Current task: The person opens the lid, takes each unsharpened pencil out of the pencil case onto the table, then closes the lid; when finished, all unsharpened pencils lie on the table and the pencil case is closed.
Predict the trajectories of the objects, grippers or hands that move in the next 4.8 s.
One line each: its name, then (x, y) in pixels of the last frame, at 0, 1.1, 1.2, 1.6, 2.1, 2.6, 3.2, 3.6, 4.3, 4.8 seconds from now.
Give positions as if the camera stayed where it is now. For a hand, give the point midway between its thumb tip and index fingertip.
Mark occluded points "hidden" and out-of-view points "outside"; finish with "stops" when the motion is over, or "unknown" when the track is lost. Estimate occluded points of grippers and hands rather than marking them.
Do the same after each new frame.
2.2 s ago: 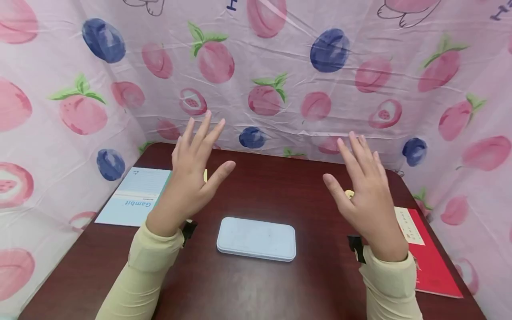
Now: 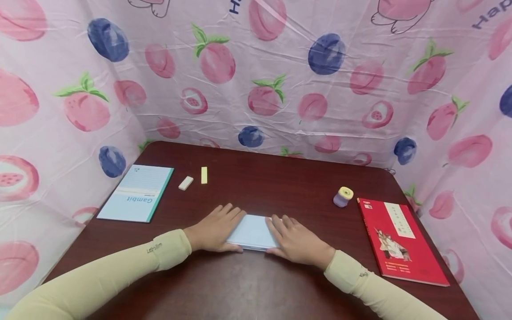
light blue pencil case: (254, 232) (257, 230) (257, 229) (258, 219) stops
left hand: (250, 232) (239, 221) (238, 218) (236, 214) (237, 219) (238, 218) unknown
right hand: (271, 235) (280, 221) (283, 215) (285, 193) (281, 201) (283, 198) (289, 229) (288, 229) (288, 227) (290, 224)

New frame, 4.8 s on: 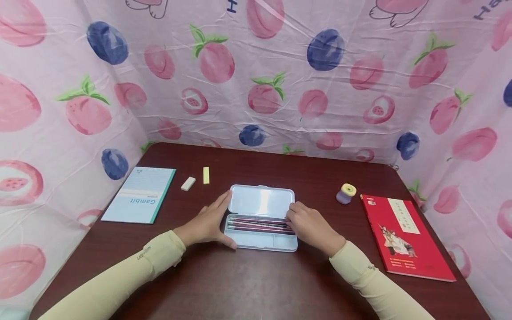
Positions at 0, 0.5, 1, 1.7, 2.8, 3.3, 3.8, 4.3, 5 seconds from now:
red pencil: (261, 220) (275, 222) (296, 221) (318, 221) (323, 223) (322, 225) (331, 227) stops
right hand: (292, 223) (302, 224) (320, 225) (345, 226) (349, 226) (350, 226) (323, 218) (296, 223) (292, 227)

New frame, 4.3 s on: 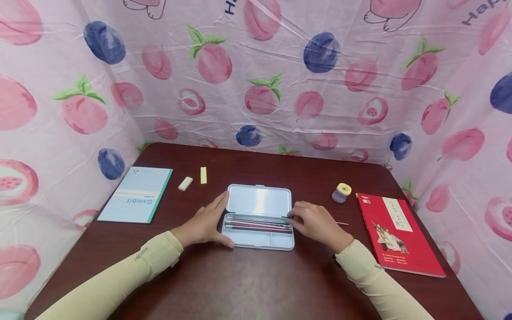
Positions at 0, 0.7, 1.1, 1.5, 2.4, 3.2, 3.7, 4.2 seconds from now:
black pencil: hidden hidden hidden hidden (257, 214) (258, 217) (261, 217) (275, 217)
right hand: (293, 221) (289, 225) (289, 227) (289, 227) (289, 225) (289, 223) (291, 222) (307, 224)

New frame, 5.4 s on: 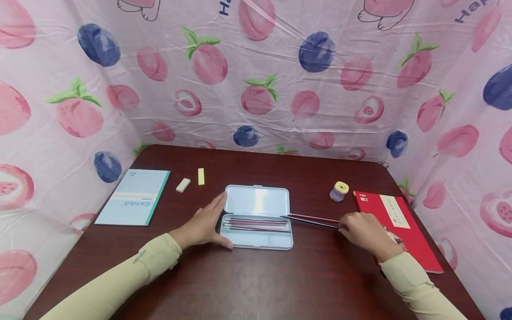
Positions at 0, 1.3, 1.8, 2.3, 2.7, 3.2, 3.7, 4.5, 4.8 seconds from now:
black pencil: (311, 222) (319, 225) (336, 229) stops
right hand: (344, 233) (347, 235) (331, 224) (301, 221) (289, 224) stops

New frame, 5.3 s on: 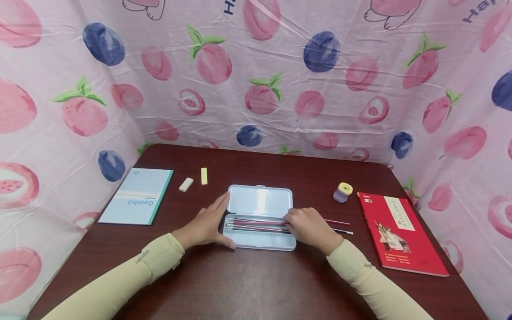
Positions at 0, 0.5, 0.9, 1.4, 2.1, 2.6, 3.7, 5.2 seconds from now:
red pencil: (261, 222) (264, 221) (270, 220) (284, 222) (308, 225) (320, 228) (326, 234) hidden
right hand: (290, 224) (295, 223) (305, 225) (316, 228) (335, 233) (348, 237) (358, 244) (302, 225)

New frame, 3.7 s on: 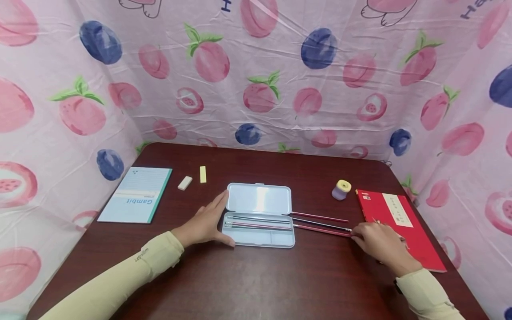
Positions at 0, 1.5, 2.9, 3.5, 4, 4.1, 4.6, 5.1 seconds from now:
red pencil: (324, 231) hidden (352, 237) stops
dark green pencil: hidden hidden (259, 219) (259, 219) (259, 218) (261, 218) (276, 219) (295, 221)
right hand: (357, 241) (300, 222) (289, 224) (290, 222) (293, 221) (294, 220) (310, 224) (324, 228)

